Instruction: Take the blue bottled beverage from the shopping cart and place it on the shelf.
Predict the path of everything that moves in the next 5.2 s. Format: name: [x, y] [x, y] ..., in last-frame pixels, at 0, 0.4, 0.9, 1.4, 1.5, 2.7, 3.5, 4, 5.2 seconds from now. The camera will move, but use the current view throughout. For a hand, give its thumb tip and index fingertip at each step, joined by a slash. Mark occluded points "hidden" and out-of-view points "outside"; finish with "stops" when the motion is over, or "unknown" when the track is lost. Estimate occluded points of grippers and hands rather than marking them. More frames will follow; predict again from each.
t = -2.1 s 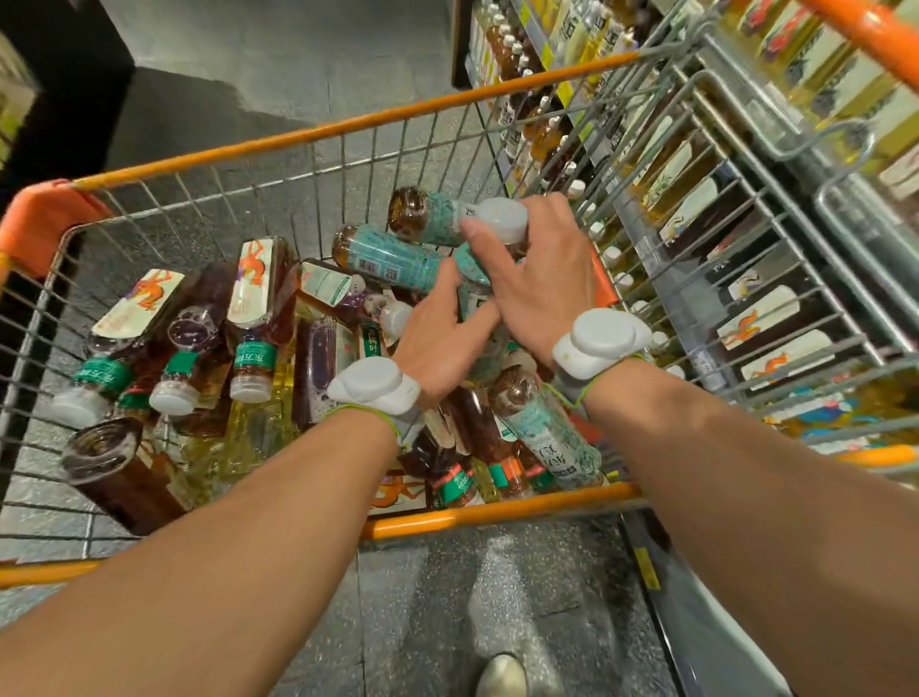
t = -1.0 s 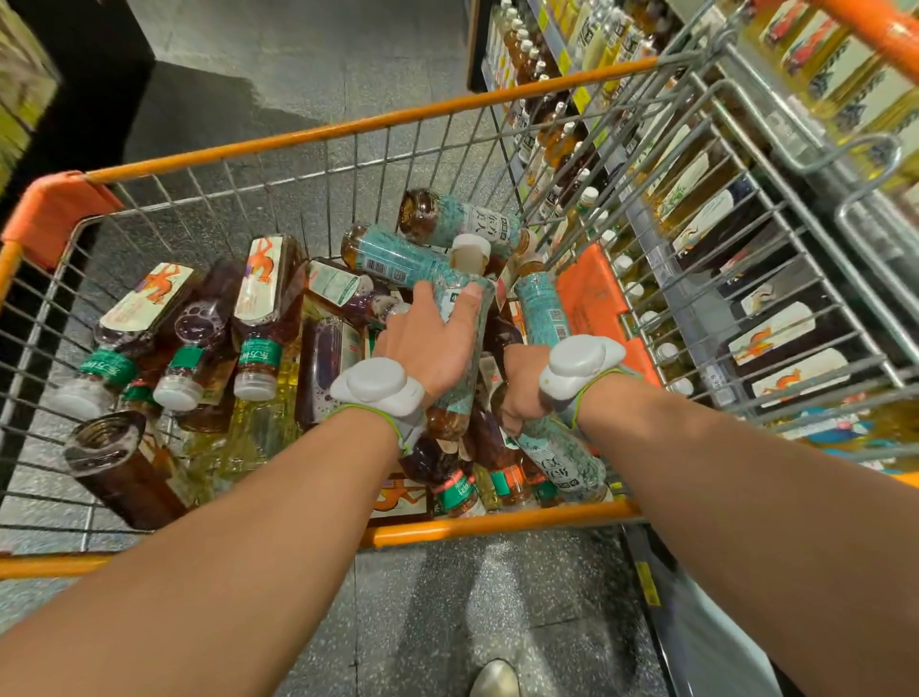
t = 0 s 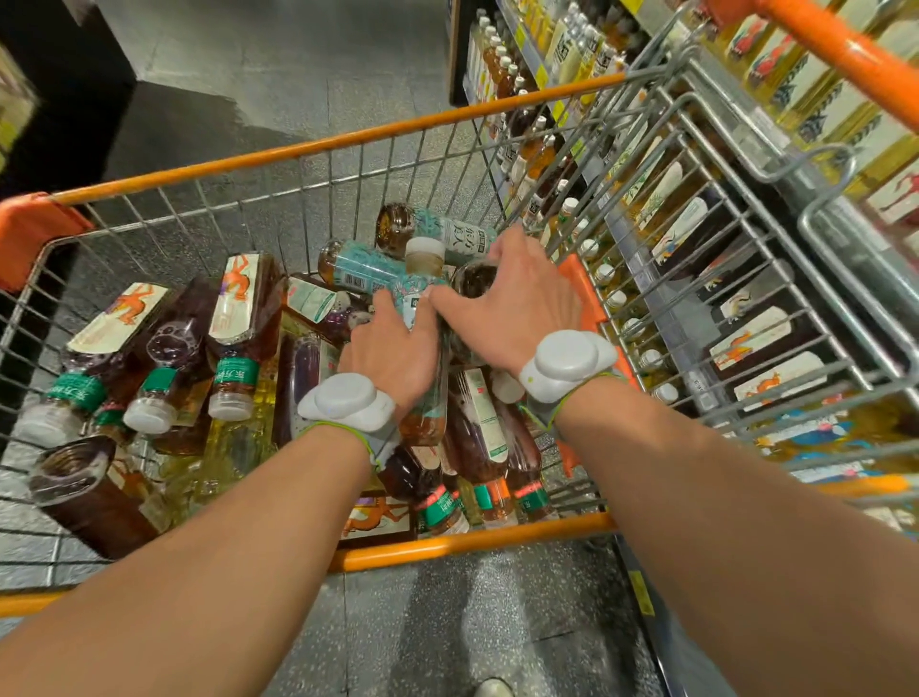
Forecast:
teal-labeled tea bottle: [424, 342] [414, 339] [416, 339] [420, 340] [416, 334] [399, 297] hidden hidden hidden
teal-labeled tea bottle: [488, 319] [474, 346] [483, 393] [490, 317] [485, 303] [474, 276] hidden hidden hidden
left hand: [425, 292]/[393, 305] [417, 283]/[369, 291] [423, 285]/[377, 297] [421, 280]/[375, 287] [413, 276]/[370, 283] [415, 299]/[351, 249] unknown
right hand: [433, 282]/[491, 257] [479, 273]/[485, 313] [453, 379]/[494, 378] [453, 319]/[497, 315] [445, 313]/[509, 283] [464, 299]/[494, 228] outside unknown

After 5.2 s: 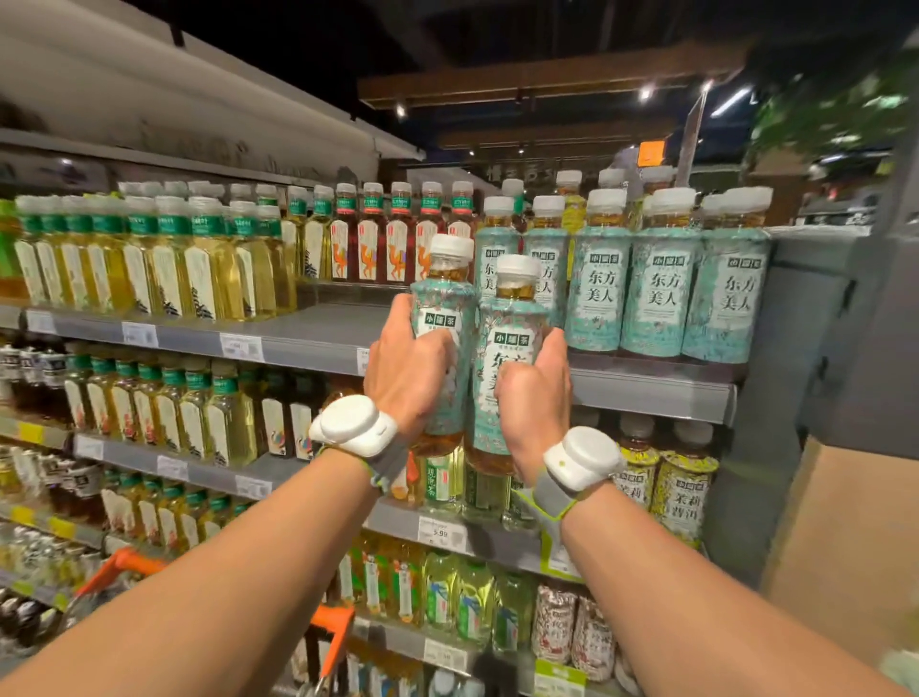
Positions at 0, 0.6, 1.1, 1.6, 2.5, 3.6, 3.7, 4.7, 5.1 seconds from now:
teal-labeled tea bottle: [442, 346] [453, 252] [471, 235] [479, 218] [477, 259] [487, 272] stops
teal-labeled tea bottle: [507, 365] [517, 270] [535, 253] [546, 227] [528, 267] [534, 272] stops
left hand: [449, 354]/[441, 325] [456, 262]/[458, 229] [479, 242]/[481, 200] [487, 224]/[493, 164] [482, 264]/[472, 221] [503, 270]/[470, 248] [507, 278]/[471, 249] stops
right hand: [505, 371]/[557, 320] [516, 280]/[543, 239] [537, 263]/[557, 221] [545, 246]/[563, 190] [528, 278]/[551, 234] [513, 267]/[562, 216] [513, 273]/[567, 216] [518, 299]/[568, 219] [515, 283]/[565, 226]

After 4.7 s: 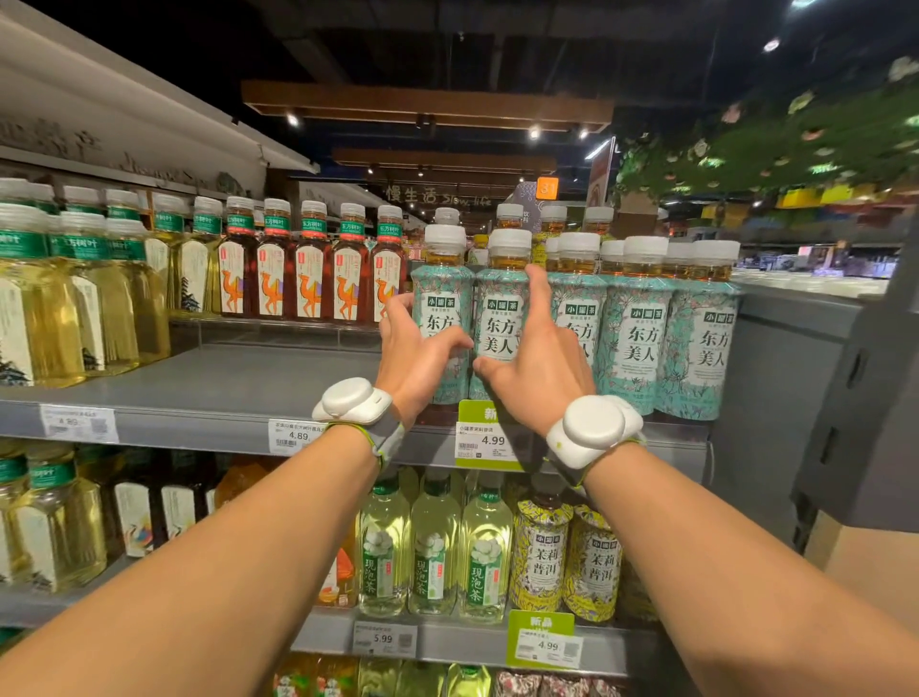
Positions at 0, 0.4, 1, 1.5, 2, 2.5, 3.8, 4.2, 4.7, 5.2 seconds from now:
left hand: [471, 337]/[424, 300] [473, 336]/[421, 295] [473, 336]/[423, 299] [471, 339]/[425, 301] [466, 354]/[403, 295] [272, 533]/[263, 493] unknown
right hand: [483, 354]/[540, 263] [479, 336]/[538, 271] [469, 349]/[538, 265] [483, 351]/[531, 263] [491, 376]/[545, 297] [323, 568]/[343, 501] unknown

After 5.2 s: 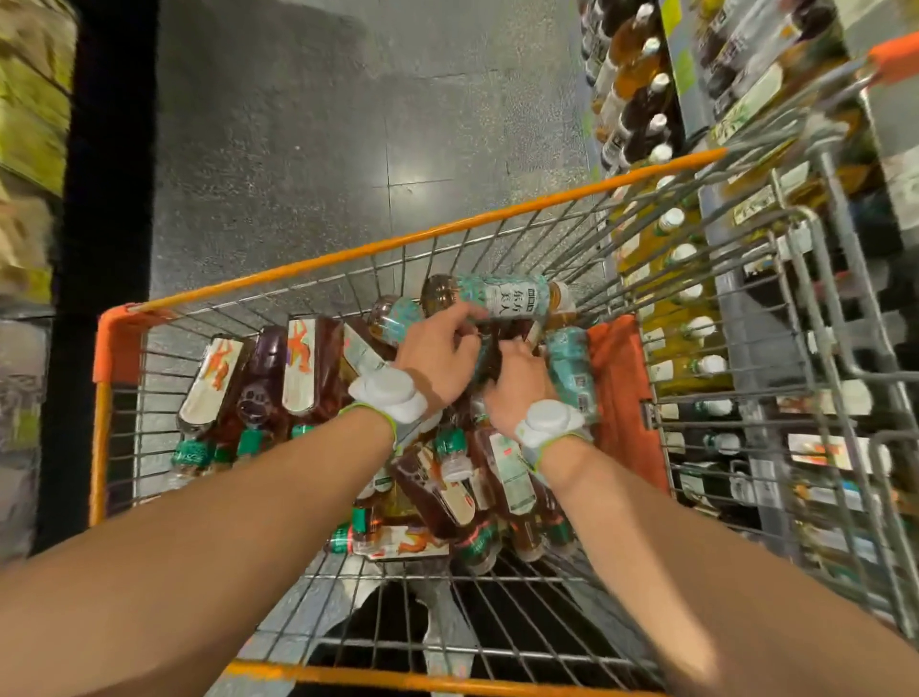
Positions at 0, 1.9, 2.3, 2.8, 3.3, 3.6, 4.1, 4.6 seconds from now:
teal-labeled tea bottle: [498, 299] [516, 335] [527, 341] [535, 363] [525, 365] [517, 360] [511, 353] [521, 338]
left hand: [466, 341]/[486, 318] [580, 314]/[553, 313] [562, 306]/[522, 295] [567, 335]/[537, 324] [562, 336]/[512, 311] [544, 330]/[509, 315] [539, 322]/[506, 310] [560, 302]/[519, 285]
right hand: [491, 381]/[497, 348] [589, 324]/[561, 332] [553, 464]/[564, 440] [548, 462]/[560, 447] [561, 446]/[576, 416] [570, 385]/[597, 358] [539, 377]/[583, 369] [570, 343]/[592, 339]

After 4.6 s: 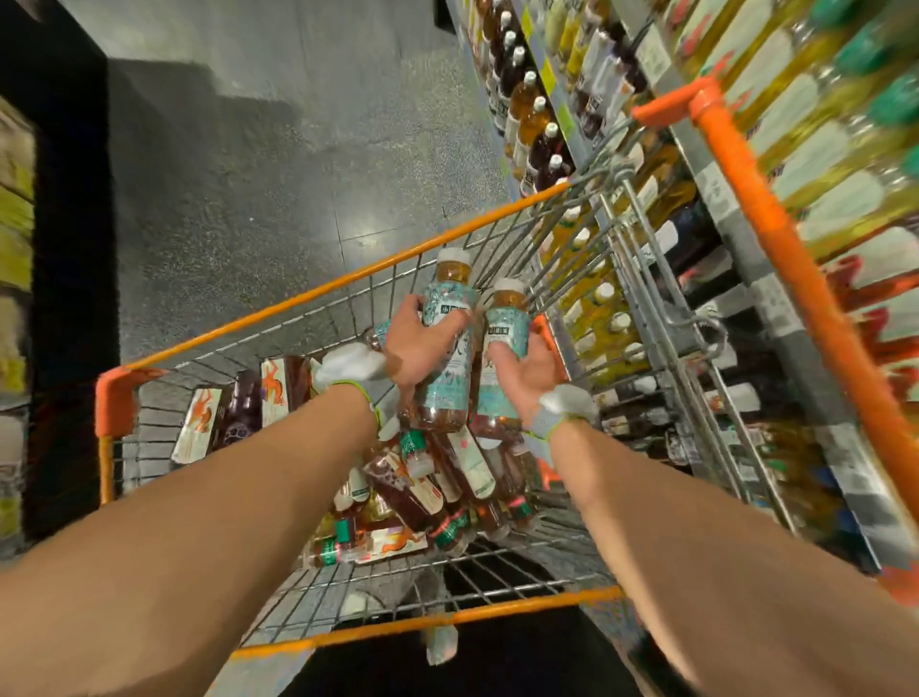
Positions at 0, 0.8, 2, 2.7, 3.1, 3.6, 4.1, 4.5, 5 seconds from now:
teal-labeled tea bottle: [447, 342] [341, 399] hidden hidden hidden hidden hidden hidden hidden
teal-labeled tea bottle: [501, 359] [381, 505] hidden hidden hidden hidden hidden hidden hidden
left hand: [466, 309]/[438, 302] [368, 374]/[365, 358] unknown
right hand: [486, 341]/[510, 338] [381, 445]/[494, 380] unknown

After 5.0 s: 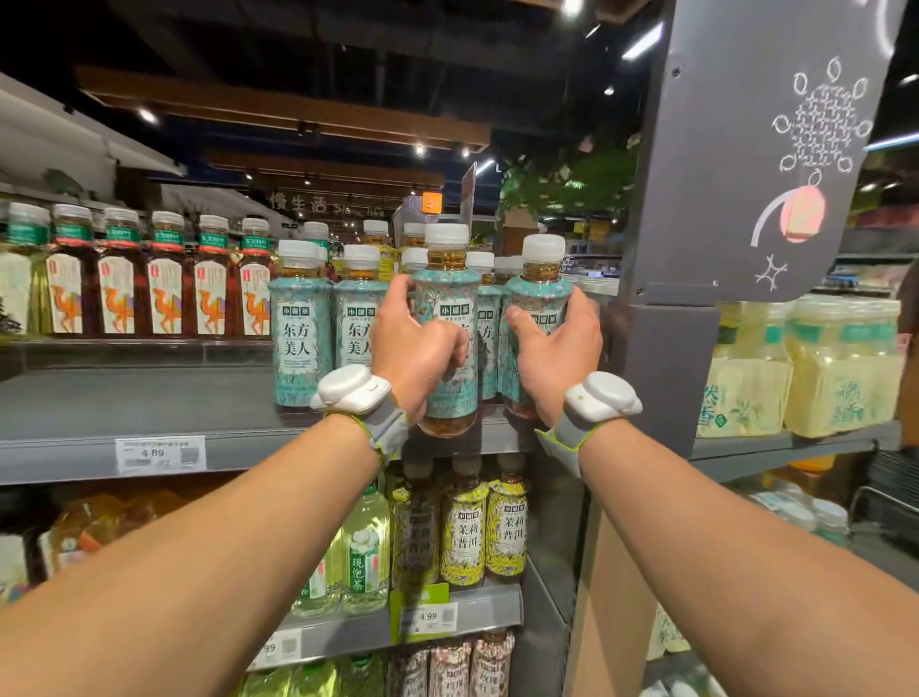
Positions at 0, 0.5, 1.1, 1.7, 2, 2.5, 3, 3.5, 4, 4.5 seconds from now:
teal-labeled tea bottle: [447, 331] [463, 325] [460, 323] [469, 334] [465, 337] [468, 338] [463, 327] [505, 299] [497, 308] [480, 305]
left hand: [455, 360]/[442, 299] [475, 348]/[447, 278] [473, 348]/[463, 276] [481, 356]/[460, 290] [475, 359]/[452, 297] [481, 358]/[452, 282] [475, 346]/[445, 282] [473, 289]/[478, 249] [452, 294]/[435, 240] [434, 291]/[436, 249]
right hand: [515, 303]/[558, 286] [508, 297]/[551, 293] [500, 316]/[544, 294] [506, 352]/[554, 323] [503, 347]/[560, 318] [509, 360]/[553, 324] [513, 351]/[505, 341] [477, 346]/[518, 315] [472, 353]/[523, 319] [459, 348]/[510, 312]

